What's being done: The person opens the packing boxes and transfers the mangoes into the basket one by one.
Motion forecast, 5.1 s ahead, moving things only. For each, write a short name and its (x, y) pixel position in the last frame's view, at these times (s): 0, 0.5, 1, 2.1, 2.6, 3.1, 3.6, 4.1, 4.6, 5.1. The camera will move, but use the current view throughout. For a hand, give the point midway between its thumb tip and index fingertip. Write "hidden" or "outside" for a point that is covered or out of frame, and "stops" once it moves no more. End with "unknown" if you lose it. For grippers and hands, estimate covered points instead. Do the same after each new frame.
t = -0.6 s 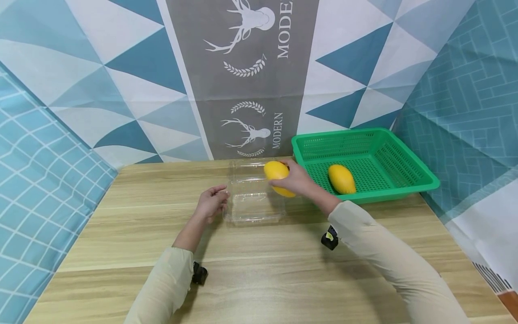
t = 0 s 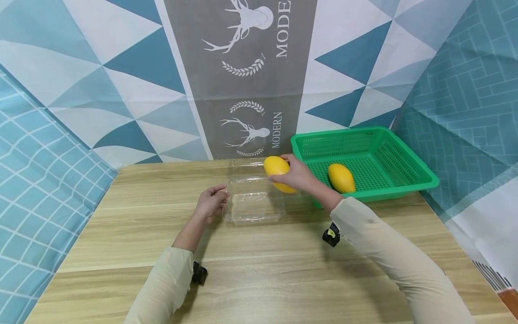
yellow mango: (280, 175) (284, 170) (288, 167) (302, 162) (308, 161) (315, 162) (319, 162) (325, 163) (330, 163) (334, 164)
right hand: (271, 167) (275, 162) (279, 158) (295, 154) (301, 151) (308, 153) (313, 153) (319, 153) (323, 154) (328, 154)

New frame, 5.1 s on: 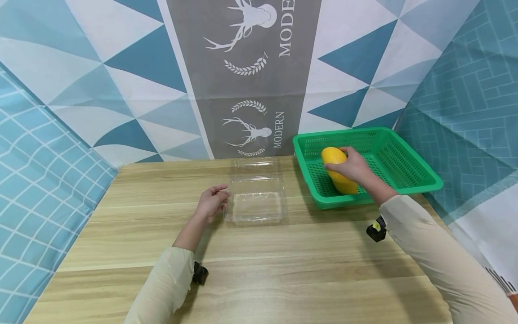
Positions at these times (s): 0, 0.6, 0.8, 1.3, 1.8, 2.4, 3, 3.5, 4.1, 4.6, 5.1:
yellow mango: (337, 165) (342, 166) (343, 166) (350, 167) (355, 166) (358, 168) (362, 170) (365, 171) stops
right hand: (330, 155) (337, 157) (338, 157) (345, 157) (350, 156) (355, 158) (359, 161) (361, 162) stops

